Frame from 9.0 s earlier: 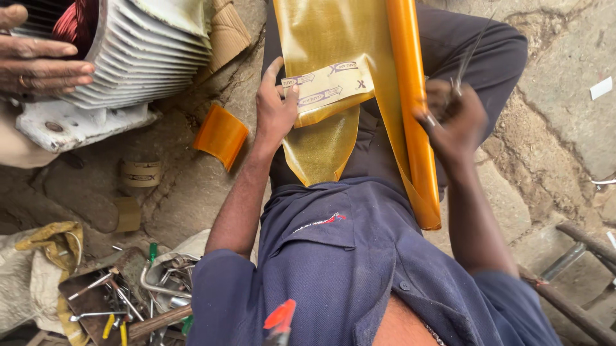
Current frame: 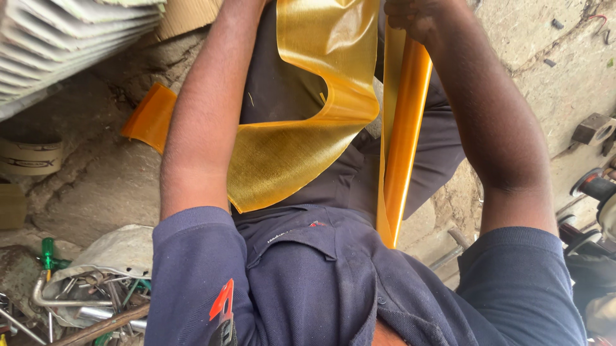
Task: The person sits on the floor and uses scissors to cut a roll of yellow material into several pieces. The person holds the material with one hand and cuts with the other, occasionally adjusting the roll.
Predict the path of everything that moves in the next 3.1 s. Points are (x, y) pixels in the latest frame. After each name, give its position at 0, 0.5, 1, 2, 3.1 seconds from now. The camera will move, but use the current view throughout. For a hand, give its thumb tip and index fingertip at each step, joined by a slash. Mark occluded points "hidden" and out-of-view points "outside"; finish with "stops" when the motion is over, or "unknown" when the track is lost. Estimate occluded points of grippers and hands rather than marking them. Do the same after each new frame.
roll of yellow material: (409, 111) (409, 111) (430, 117) (460, 111) (453, 75)
metal scissors: hidden (440, 92) (427, 110) outside outside
long tapered yellow sheet: hidden hidden (322, 89) (336, 82) (293, 57)
right hand: outside (426, 78)/(438, 94) (403, 127)/(431, 126) (458, 23)/(476, 13) (457, 12)/(469, 10)

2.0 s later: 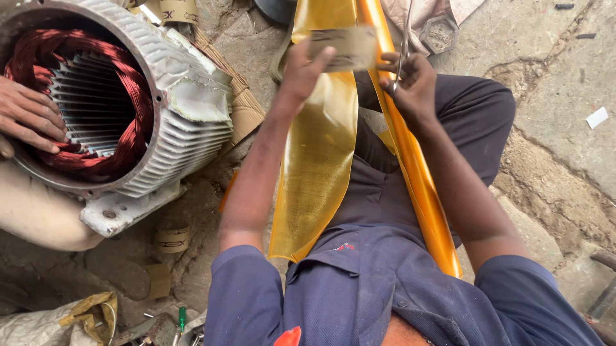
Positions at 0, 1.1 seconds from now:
roll of yellow material: (406, 130) (399, 108)
printed cardboard template: (343, 49) (282, 45)
long tapered yellow sheet: (318, 149) (293, 146)
left hand: (330, 51)/(329, 44) (268, 54)/(268, 54)

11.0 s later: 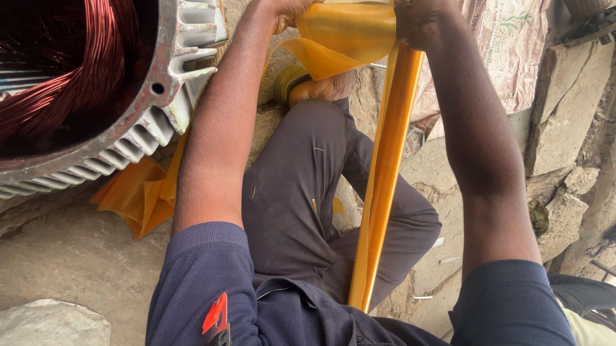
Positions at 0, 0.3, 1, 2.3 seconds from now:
printed cardboard template: hidden (351, 2) outside (382, 219)
wide yellow sheet piece: hidden (342, 40) (342, 37) (378, 180)
right hand: outside/(397, 1) outside/(400, 0) outside (417, 281)/(425, 254)

